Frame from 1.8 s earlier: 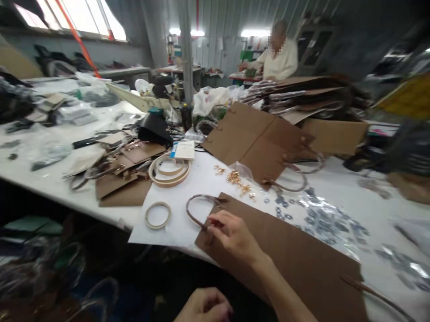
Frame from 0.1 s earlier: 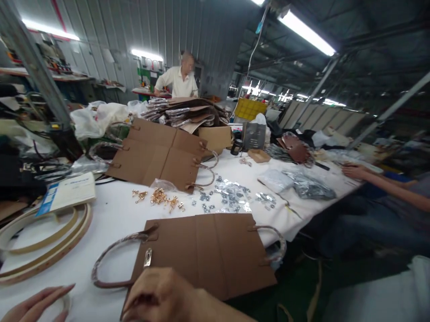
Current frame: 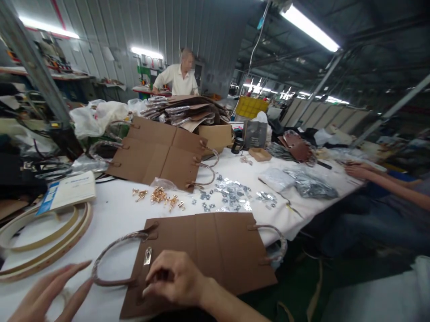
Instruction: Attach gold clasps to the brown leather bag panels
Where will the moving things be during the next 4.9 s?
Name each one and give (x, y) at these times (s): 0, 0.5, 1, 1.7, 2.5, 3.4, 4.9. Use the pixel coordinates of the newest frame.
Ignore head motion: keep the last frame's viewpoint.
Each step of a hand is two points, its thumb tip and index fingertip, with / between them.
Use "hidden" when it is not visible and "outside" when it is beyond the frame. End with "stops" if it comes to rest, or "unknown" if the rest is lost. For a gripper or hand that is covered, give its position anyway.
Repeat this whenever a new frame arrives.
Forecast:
gold turn-lock clasp: hidden hidden (157, 240) outside outside (138, 313) outside
small piece of white tape: hidden (177, 264) (179, 285) outside outside (143, 311) hidden
right hand: (138, 304)/(147, 285) (173, 270)/(180, 241) (174, 289)/(178, 245) outside/(129, 283) outside/(130, 317) (147, 300)/(144, 298) outside

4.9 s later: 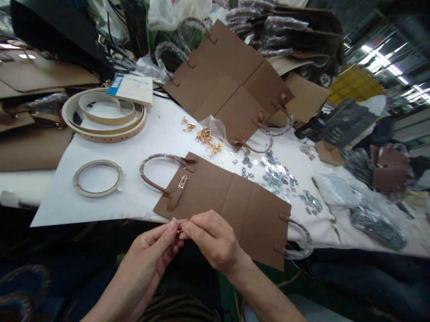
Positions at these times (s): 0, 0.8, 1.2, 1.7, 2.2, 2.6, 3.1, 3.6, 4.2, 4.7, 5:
gold turn-lock clasp: (180, 229) (192, 235) (186, 241) (190, 250) (194, 255) (196, 264) (199, 209) (189, 180) stops
left hand: (182, 223)/(186, 224) (195, 246)/(188, 226) (196, 246)/(191, 226) (193, 254)/(188, 243) (196, 259)/(196, 253) (194, 267)/(202, 265) (186, 218)/(177, 186) (165, 204)/(164, 205) (157, 195)/(157, 197) (176, 183)/(173, 180) (160, 180)/(134, 162)
right hand: (188, 238)/(174, 229) (197, 238)/(190, 237) (191, 249)/(191, 241) (200, 251)/(196, 243) (202, 247)/(196, 250) (208, 245)/(193, 242) (201, 211)/(202, 209) (193, 178)/(189, 178) (189, 175)/(185, 175) (189, 181)/(182, 175) (192, 181)/(186, 175)

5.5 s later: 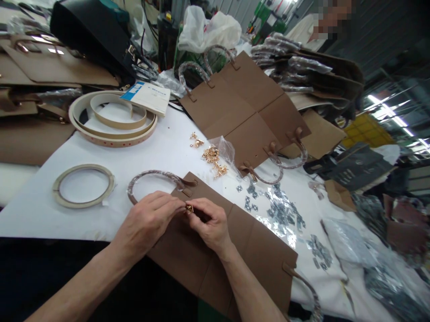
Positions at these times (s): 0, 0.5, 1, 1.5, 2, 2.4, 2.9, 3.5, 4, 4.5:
gold turn-lock clasp: (189, 209) (188, 207) (181, 205) (182, 204) (194, 200) (197, 202) (191, 204) (188, 204) (186, 204) (184, 205)
left hand: (180, 210)/(186, 209) (178, 208)/(182, 205) (155, 223)/(139, 207) (177, 212)/(172, 214) (187, 198)/(185, 203) (186, 204)/(185, 202) (185, 203)/(183, 201) (182, 200)/(178, 196) (183, 202)/(180, 201) (183, 203)/(179, 202)
right hand: (189, 214)/(184, 205) (190, 212)/(185, 202) (188, 209)/(182, 202) (191, 208)/(183, 200) (196, 204)/(195, 198) (199, 206)/(199, 203) (194, 209)/(194, 204) (192, 210)/(187, 206) (192, 208)/(184, 204) (189, 210)/(182, 205)

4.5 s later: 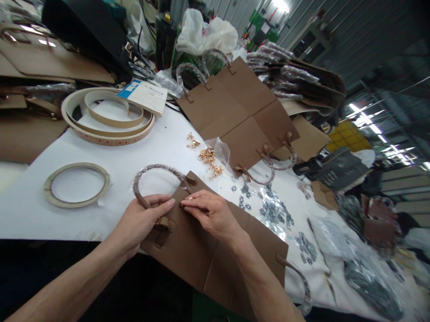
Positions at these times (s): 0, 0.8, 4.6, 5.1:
brown leather bag panel with handles: (216, 245) (217, 246) (205, 244) (202, 249)
gold turn-lock clasp: (182, 204) (185, 200) (142, 223) (142, 223)
right hand: (187, 209)/(180, 204) (193, 205)/(182, 201) (139, 185)/(137, 170) (200, 149)/(197, 146)

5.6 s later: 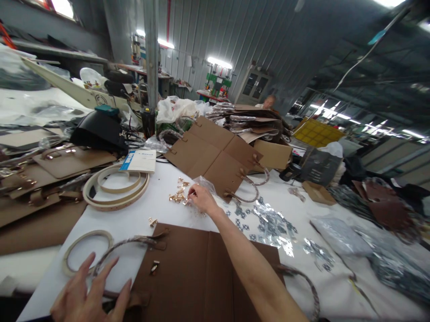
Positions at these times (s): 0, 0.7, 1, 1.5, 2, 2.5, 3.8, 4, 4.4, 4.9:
brown leather bag panel with handles: (207, 277) (207, 277) (200, 287) (201, 287) (203, 287) (204, 288) (200, 289) stops
small gold pronged clasp: (188, 199) (172, 239) (174, 232) (169, 233) (168, 234) (169, 234) (171, 231) stops
left hand: (123, 276)/(116, 257) (161, 237)/(159, 236) (167, 228)/(163, 231) (176, 206)/(176, 217) (161, 231)/(158, 224) (168, 228)/(160, 239) (168, 224)/(167, 233) (169, 224)/(167, 233) (168, 225)/(168, 231) (169, 225)/(166, 234)
right hand: (191, 195)/(190, 194) (173, 239)/(173, 234) (177, 234)/(174, 232) (173, 235)/(169, 234) (172, 236)/(167, 235) (174, 236)/(170, 234) (176, 232)/(173, 232) (174, 234)/(170, 233) (173, 236)/(168, 234) (175, 230)/(173, 230)

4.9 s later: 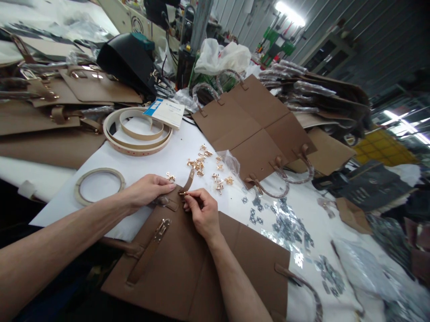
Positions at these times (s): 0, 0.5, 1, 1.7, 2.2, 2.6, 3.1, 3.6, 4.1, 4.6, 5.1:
brown leather bag panel with handles: (202, 265) (205, 264) (205, 261) (204, 260) (205, 259) (204, 261) (202, 261) (201, 261) (211, 253) (214, 240) (216, 230)
small gold pronged clasp: (183, 194) (191, 198) (187, 198) (184, 197) (192, 200) (185, 198) (178, 198) (174, 199) (173, 202) (215, 165) (202, 151)
left hand: (183, 188)/(178, 197) (186, 190)/(179, 198) (185, 190)/(179, 198) (185, 200)/(184, 189) (185, 192)/(182, 190) (189, 190)/(183, 192) (184, 190)/(181, 190) (181, 189)/(181, 192) (183, 190)/(179, 200) (179, 189)/(179, 193) (181, 182)/(182, 184)
right hand: (188, 196)/(185, 195) (196, 195)/(193, 195) (194, 199)/(192, 198) (191, 201)/(188, 198) (195, 201)/(194, 200) (191, 202)/(188, 199) (183, 204)/(177, 199) (179, 204)/(171, 200) (176, 205)/(169, 204) (216, 164)/(211, 162) (203, 149)/(197, 148)

